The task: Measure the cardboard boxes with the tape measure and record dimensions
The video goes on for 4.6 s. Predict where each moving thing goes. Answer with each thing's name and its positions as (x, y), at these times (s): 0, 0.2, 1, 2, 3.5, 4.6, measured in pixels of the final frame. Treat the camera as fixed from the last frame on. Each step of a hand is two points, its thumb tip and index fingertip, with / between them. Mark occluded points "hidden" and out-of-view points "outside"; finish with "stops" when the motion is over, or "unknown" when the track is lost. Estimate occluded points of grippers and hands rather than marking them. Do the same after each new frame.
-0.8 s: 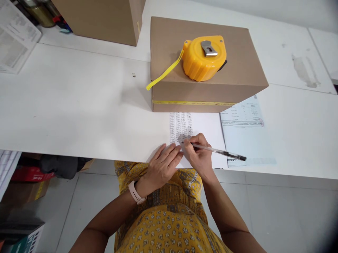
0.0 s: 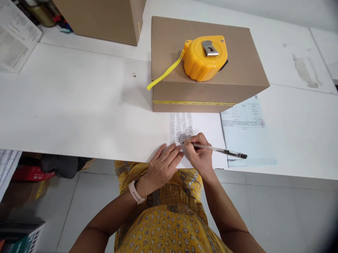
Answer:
yellow tape measure: (205, 58) (205, 58) (205, 58) (205, 58) (191, 70) (124, 35)
black and clear pen: (215, 149) (216, 150) (216, 149) (218, 142) (222, 142) (222, 142)
left hand: (181, 164)/(183, 153) (181, 164)/(183, 153) (181, 165)/(183, 153) (180, 164)/(183, 155) (248, 17)/(206, 37) outside/(129, 20)
right hand: (186, 140)/(191, 146) (186, 139)/(192, 146) (187, 139)/(192, 146) (223, 130)/(216, 126) (302, 37)/(252, 91) (256, 42)/(245, 65)

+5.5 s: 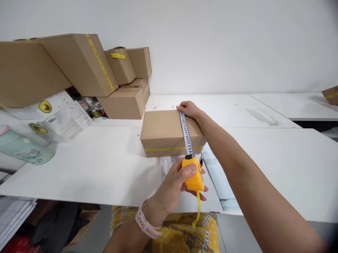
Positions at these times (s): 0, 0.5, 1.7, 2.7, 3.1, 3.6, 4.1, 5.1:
yellow tape measure: (193, 174) (194, 175) (182, 177) (191, 184) (188, 187) (174, 203) (176, 207) (159, 158)
black and clear pen: (201, 161) (201, 161) (201, 161) (201, 161) (201, 161) (201, 161) (201, 161) (198, 175)
cardboard box with yellow tape stripe: (172, 133) (172, 133) (175, 119) (174, 118) (174, 118) (169, 134) (171, 131) (171, 131)
left hand: (196, 164)/(197, 164) (200, 170)/(197, 166) (191, 176)/(185, 164) (200, 186)/(191, 170) (196, 193)/(186, 171) (181, 218)/(173, 186) (180, 227)/(179, 188) (168, 174)/(151, 146)

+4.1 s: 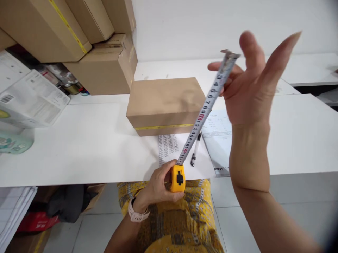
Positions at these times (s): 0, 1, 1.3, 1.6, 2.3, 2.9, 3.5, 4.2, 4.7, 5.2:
yellow tape measure: (178, 179) (158, 136) (153, 91) (151, 95) stops
black and clear pen: (196, 149) (196, 148) (199, 148) (231, 169) (197, 156) (203, 153) stops
left hand: (184, 195)/(179, 162) (170, 151)/(148, 122) (160, 99)/(147, 77) (167, 153)/(168, 138) (180, 177)/(180, 164) stops
right hand: (275, 46)/(233, 40) (191, 147)/(196, 141) (199, 148)/(196, 141) (227, 164)/(220, 158) (178, 146)/(181, 153) (176, 150)/(182, 154) stops

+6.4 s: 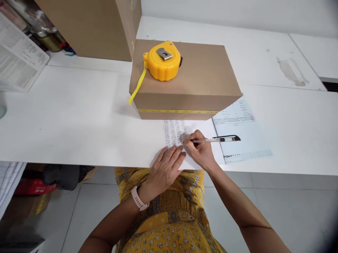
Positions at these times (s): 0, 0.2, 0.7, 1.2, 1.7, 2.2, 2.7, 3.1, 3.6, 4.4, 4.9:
black and clear pen: (212, 140) (213, 140) (213, 140) (213, 141) (214, 140) (214, 139) (222, 148) (199, 138) stops
left hand: (184, 166)/(184, 153) (183, 167)/(184, 153) (183, 167)/(184, 153) (183, 166)/(184, 153) (183, 166)/(184, 153) (184, 167)/(184, 153) (183, 167)/(184, 154) (182, 167)/(184, 154) (175, 169)/(182, 154) (178, 173)/(182, 153) (179, 173)/(182, 149)
right hand: (186, 139)/(192, 144) (185, 139)/(192, 143) (185, 140)/(192, 144) (185, 140)/(192, 143) (186, 139)/(192, 143) (187, 139)/(193, 143) (215, 132)/(212, 129) (216, 135)/(208, 124) (213, 132)/(208, 126) (210, 131)/(207, 124) (211, 133)/(210, 120)

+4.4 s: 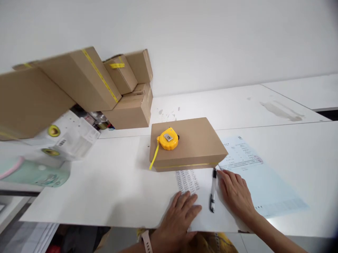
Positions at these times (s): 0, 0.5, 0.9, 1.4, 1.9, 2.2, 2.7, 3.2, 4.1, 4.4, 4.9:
yellow tape measure: (168, 139) (168, 139) (168, 139) (168, 138) (180, 137) (138, 134) (137, 139) (140, 138) (198, 192) (198, 192) (148, 180)
left hand: (200, 236)/(200, 208) (201, 237)/(198, 204) (191, 216)/(180, 191) (178, 146)/(165, 130) (182, 132)/(179, 130) (139, 128)/(143, 127) (136, 134)/(140, 134) (140, 142)/(147, 135) (215, 208)/(208, 192) (210, 202)/(207, 189) (153, 183)/(146, 169)
right hand: (222, 181)/(216, 173) (223, 182)/(218, 169) (226, 182)/(221, 170) (249, 178)/(244, 166) (196, 129)/(201, 136) (218, 125)/(229, 131) (209, 131)/(212, 134) (212, 112)/(217, 120) (179, 119)/(184, 123) (179, 117)/(183, 121) (222, 141)/(215, 134)

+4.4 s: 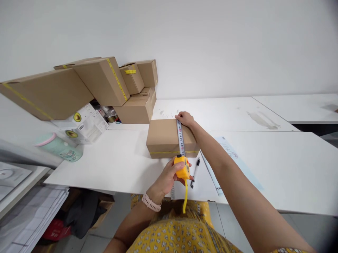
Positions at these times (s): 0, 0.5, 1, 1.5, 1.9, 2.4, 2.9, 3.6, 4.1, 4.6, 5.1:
yellow tape measure: (182, 168) (146, 156) (147, 149) (180, 196) (184, 201) (172, 195) (143, 159) (166, 185) (179, 198) (158, 130) (161, 128)
black and clear pen: (195, 173) (195, 173) (195, 173) (195, 173) (195, 173) (195, 173) (195, 173) (195, 173) (195, 173) (192, 172) (210, 178)
cardboard box with yellow tape stripe: (172, 138) (175, 137) (179, 139) (180, 138) (179, 138) (179, 138) (173, 142) (173, 134) stops
left hand: (184, 162)/(186, 161) (150, 155)/(146, 149) (155, 152)/(150, 140) (188, 207)/(185, 185) (191, 213)/(189, 189) (177, 210)/(176, 178) (149, 162)/(142, 149) (170, 196)/(168, 171) (184, 216)/(176, 174) (163, 141)/(158, 124) (170, 160)/(172, 153)
right hand: (175, 115)/(178, 118) (203, 133)/(201, 130) (200, 120)/(199, 123) (203, 123)/(194, 118) (202, 125)/(190, 122) (203, 123)/(197, 117) (200, 127)/(200, 127) (219, 133)/(210, 127) (195, 176)/(194, 173) (191, 166)/(197, 162) (206, 172)/(201, 166)

